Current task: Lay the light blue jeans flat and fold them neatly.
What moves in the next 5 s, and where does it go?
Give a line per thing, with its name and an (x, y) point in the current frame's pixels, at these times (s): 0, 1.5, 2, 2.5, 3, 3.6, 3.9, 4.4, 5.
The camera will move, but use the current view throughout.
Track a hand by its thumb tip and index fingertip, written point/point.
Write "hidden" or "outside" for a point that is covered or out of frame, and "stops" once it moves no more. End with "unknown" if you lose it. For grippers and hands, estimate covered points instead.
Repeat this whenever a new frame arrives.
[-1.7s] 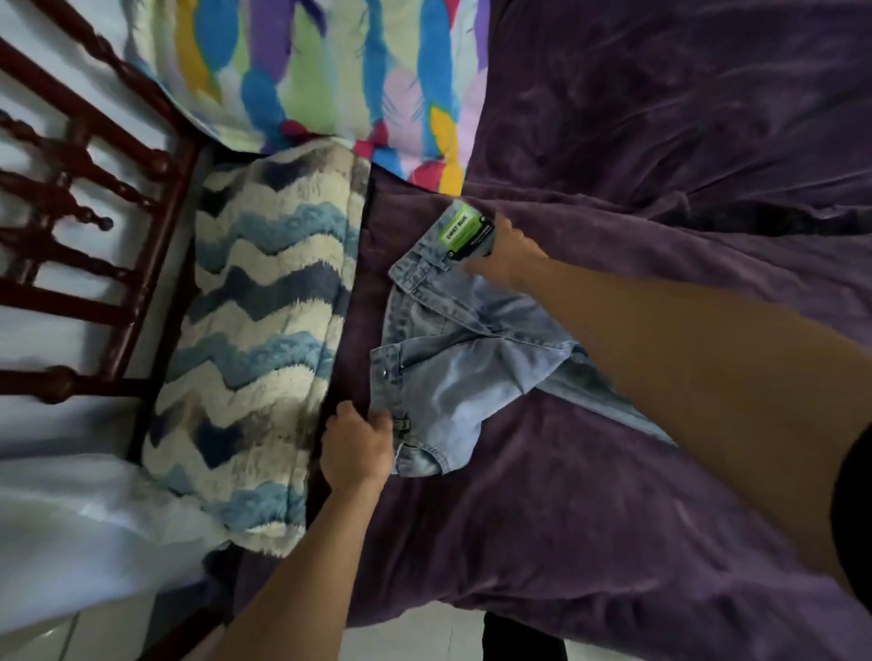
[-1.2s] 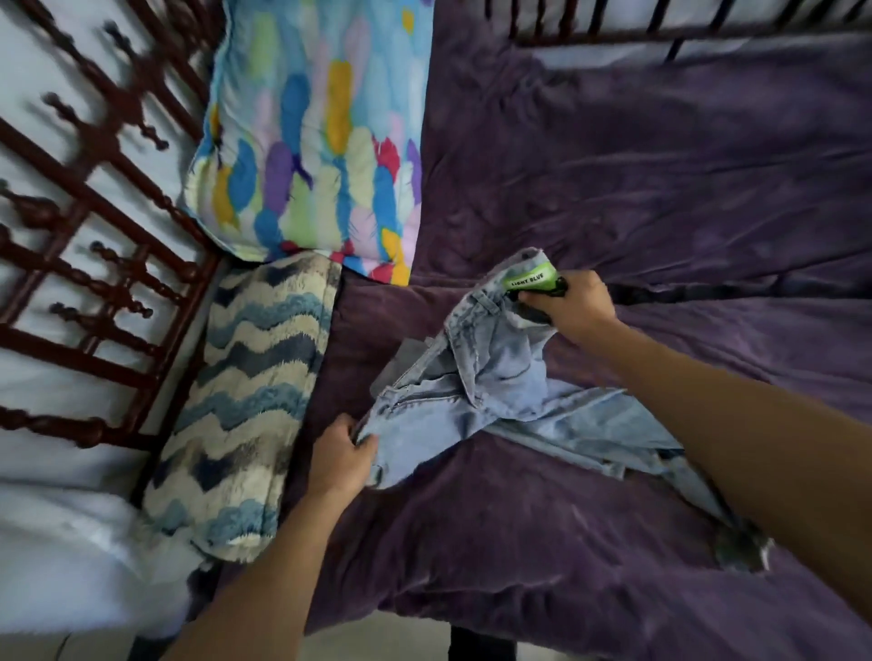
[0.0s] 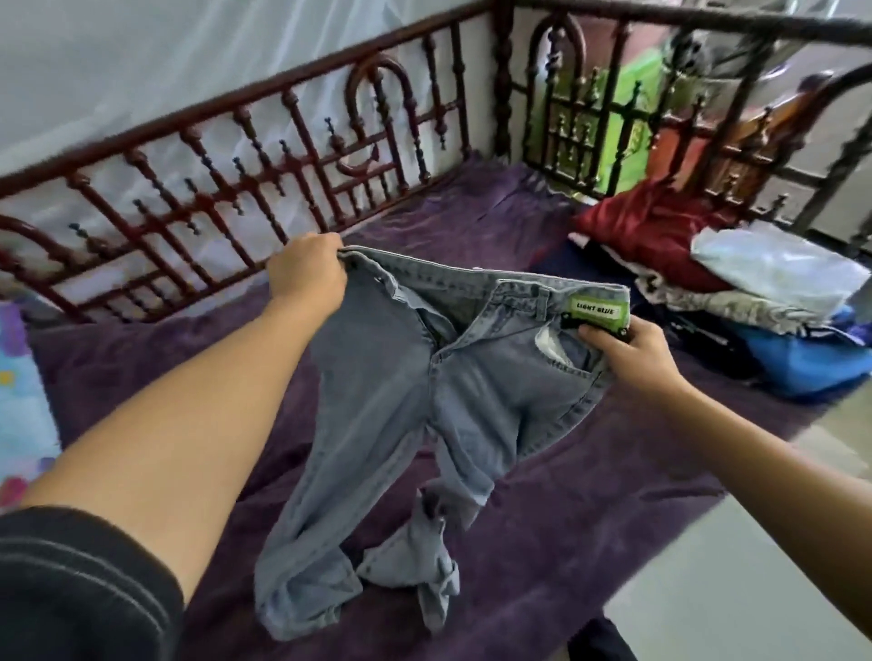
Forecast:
light blue jeans: (436, 395) (479, 404) (471, 413) (462, 426) (446, 424) (500, 431) (500, 433) (487, 436) (476, 445)
left hand: (324, 257)/(335, 253) (356, 518)/(345, 540) (340, 543)/(337, 542) (292, 512)/(270, 519) (281, 491)/(270, 495) (368, 529)/(363, 534) (321, 534)/(315, 530) (367, 559)/(363, 575) (399, 613)/(377, 563)
right hand: (579, 332)/(578, 320) (430, 426)/(436, 426) (421, 427)/(431, 429) (403, 441)/(398, 416) (468, 439)/(469, 430) (542, 493)/(535, 472) (551, 499)/(535, 471) (532, 446)/(542, 453) (516, 498)/(501, 465)

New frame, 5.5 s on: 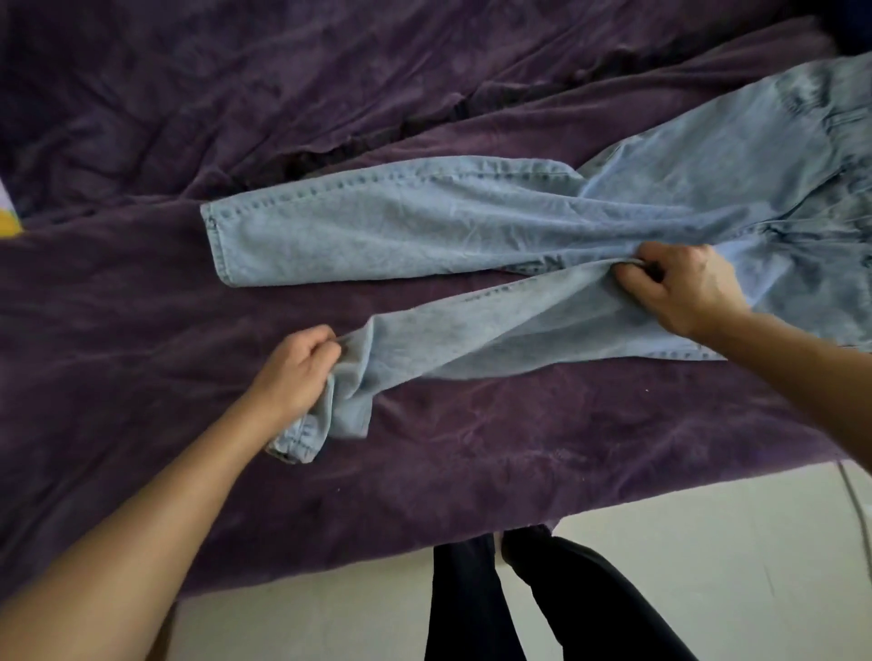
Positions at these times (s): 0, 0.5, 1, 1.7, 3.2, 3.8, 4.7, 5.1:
light blue jeans: (572, 259) (540, 264) (571, 252) (667, 266) (658, 219) (536, 227) (521, 219) (664, 179)
left hand: (338, 345)/(329, 367) (282, 374)/(271, 364) (405, 324)/(409, 313) (643, 406)/(651, 411) (464, 318)/(450, 279) (335, 421)/(326, 386) (282, 232)/(269, 241) (580, 141)/(567, 130)
right hand: (622, 260)/(645, 283) (471, 393)/(461, 348) (607, 299)/(611, 281) outside (752, 195)/(759, 145) (474, 313)/(458, 278) (442, 251)/(455, 224) (738, 199)/(740, 202)

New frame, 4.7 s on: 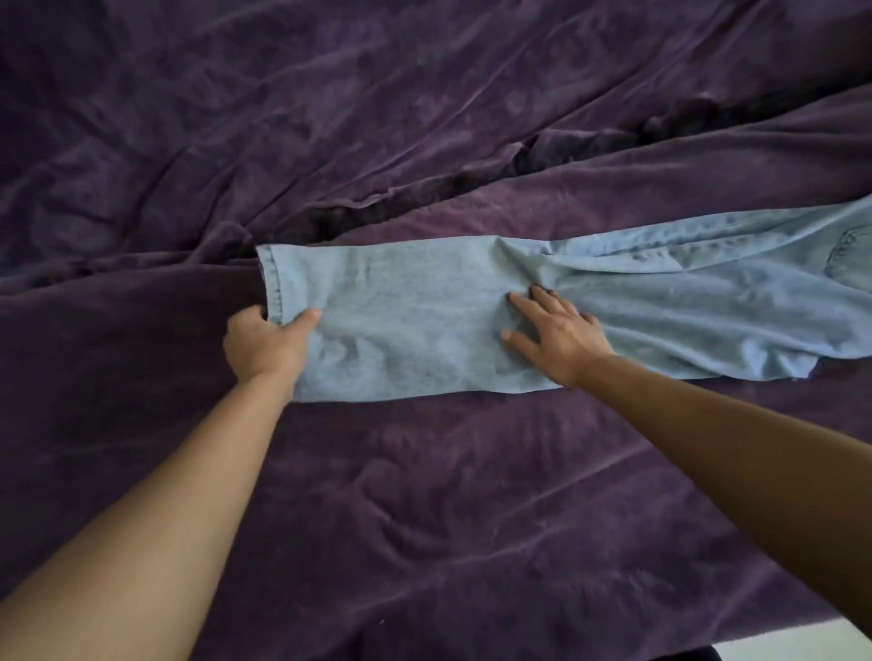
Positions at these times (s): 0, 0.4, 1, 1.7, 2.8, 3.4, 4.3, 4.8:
light blue jeans: (599, 300) (817, 294) (780, 285) (768, 270) (673, 318) outside outside outside
left hand: (317, 311)/(300, 320) (721, 248)/(705, 234) (761, 321)/(746, 282) (499, 336)/(484, 309) (637, 255)/(596, 250) outside outside outside
right hand: (502, 331)/(513, 293) (868, 298)/(860, 294) outside (713, 254)/(701, 227) (738, 247)/(753, 193) outside outside outside

